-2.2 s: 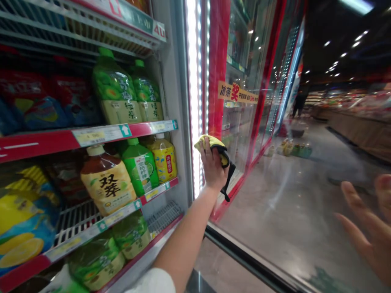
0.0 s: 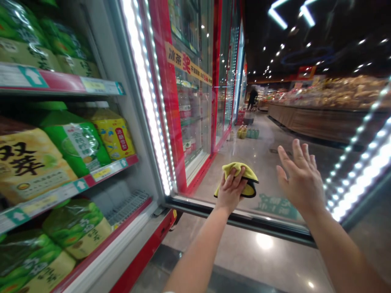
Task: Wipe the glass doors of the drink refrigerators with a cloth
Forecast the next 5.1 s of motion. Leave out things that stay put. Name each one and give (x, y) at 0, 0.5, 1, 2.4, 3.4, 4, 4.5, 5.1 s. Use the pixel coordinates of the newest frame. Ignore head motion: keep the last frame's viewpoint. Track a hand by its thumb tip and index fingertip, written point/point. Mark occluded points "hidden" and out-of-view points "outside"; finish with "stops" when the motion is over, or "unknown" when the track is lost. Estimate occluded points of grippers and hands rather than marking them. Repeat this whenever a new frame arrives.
yellow and black cloth: (239, 179) (191, 183) (187, 180) (265, 179) (309, 183) (353, 165) (317, 197) (297, 187)
red-framed glass fridge door: (254, 110) (246, 116) (248, 112) (255, 96) (268, 100) (285, 101) (297, 109) (293, 103)
left hand: (244, 192)/(246, 182) (198, 179)/(185, 172) (193, 177)/(179, 172) (267, 184)/(274, 183) (312, 191)/(325, 188) (348, 175)/(369, 173) (314, 199)/(325, 198) (297, 199)/(303, 191)
right hand: (279, 167)/(279, 145) (264, 170)/(267, 145) (263, 168)/(258, 148) (338, 175)/(318, 166) (381, 188)/(361, 190) outside outside outside

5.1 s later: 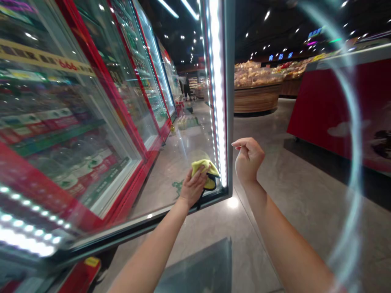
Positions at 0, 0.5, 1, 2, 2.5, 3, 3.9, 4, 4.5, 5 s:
yellow and black cloth: (205, 173) (201, 181) (166, 203) (100, 240) (156, 224) (110, 238) (162, 235) (169, 234) (207, 211) (189, 210)
red-framed glass fridge door: (128, 102) (107, 106) (95, 111) (90, 131) (93, 135) (94, 131) (102, 132) (94, 131) (97, 133) (91, 105)
left hand: (207, 183)/(208, 175) (193, 193)/(203, 186) (161, 213)/(169, 207) (102, 227)/(86, 230) (164, 222)/(156, 215) (121, 234)/(111, 224) (173, 244)/(165, 228) (177, 242)/(175, 227) (214, 216)/(218, 211) (191, 213)/(197, 214)
right hand: (243, 147)/(232, 149) (210, 159)/(199, 161) (185, 168)/(175, 172) (144, 188)/(131, 189) (143, 187)/(126, 180) (146, 185)/(129, 177) (155, 184)/(139, 184) (157, 184)/(140, 185) (208, 160)/(198, 158) (225, 149)/(217, 147)

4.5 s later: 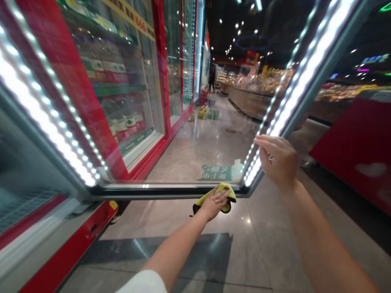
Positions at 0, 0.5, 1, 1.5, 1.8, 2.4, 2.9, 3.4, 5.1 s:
yellow and black cloth: (220, 196) (208, 189) (241, 163) (237, 156) (209, 168) (198, 159) (153, 159) (109, 161) (128, 182)
red-framed glass fridge door: (174, 90) (176, 63) (174, 37) (189, 10) (184, 19) (188, 49) (188, 84) (173, 94) (170, 92)
left hand: (225, 202)/(230, 200) (210, 192)/(214, 194) (239, 166)/(245, 164) (231, 165)/(239, 163) (207, 171)/(213, 171) (198, 170)/(202, 166) (155, 167)/(156, 157) (119, 160)/(96, 149) (130, 173)/(116, 170)
right hand: (262, 147)/(251, 142) (273, 143)/(264, 139) (295, 135)/(286, 130) (304, 124)/(291, 123) (293, 126)/(279, 125) (224, 137)/(211, 135) (182, 164)/(169, 161) (177, 170)/(160, 159) (179, 171)/(163, 160)

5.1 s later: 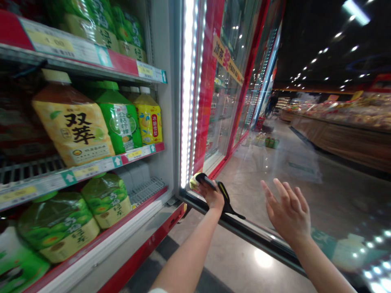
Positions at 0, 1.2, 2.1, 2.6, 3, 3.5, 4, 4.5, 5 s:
yellow and black cloth: (210, 188) (268, 178) (305, 197) (302, 197) (315, 209) (319, 207) (357, 241) outside outside
red-framed glass fridge door: (281, 126) (277, 107) (273, 106) (268, 104) (267, 104) (268, 105) (270, 112) (267, 109) (291, 102)
left hand: (213, 182)/(203, 176) (274, 189)/(277, 178) (307, 221)/(327, 203) (275, 191)/(293, 189) (277, 205)/(293, 187) (278, 205)/(297, 188) (282, 209)/(309, 196) (298, 216)/(328, 203) (369, 226)/outside
right hand: (268, 198)/(262, 184) (327, 207)/(316, 192) (377, 215)/(355, 201) (291, 196)/(298, 179) (306, 211)/(297, 194) (311, 215)/(298, 198) (340, 235)/(326, 224) outside outside

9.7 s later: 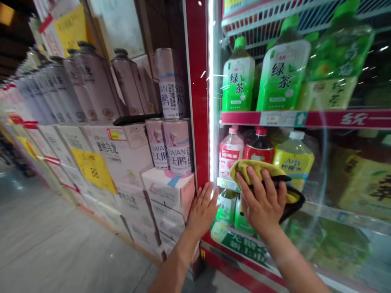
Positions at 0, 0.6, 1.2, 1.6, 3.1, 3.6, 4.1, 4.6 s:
yellow and black cloth: (266, 187) (235, 233) (221, 226) (238, 256) (283, 260) outside outside outside
left hand: (216, 204)/(218, 187) (205, 257)/(214, 241) (192, 274)/(206, 261) (194, 271)/(208, 258) (229, 264)/(244, 257) (252, 275)/(272, 271) (279, 288)/(307, 292) (296, 292)/outside
right hand: (242, 190)/(236, 176) (227, 239)/(216, 232) (214, 238)/(205, 228) (224, 260)/(213, 251) (275, 275)/(260, 263) outside/(295, 276) outside outside

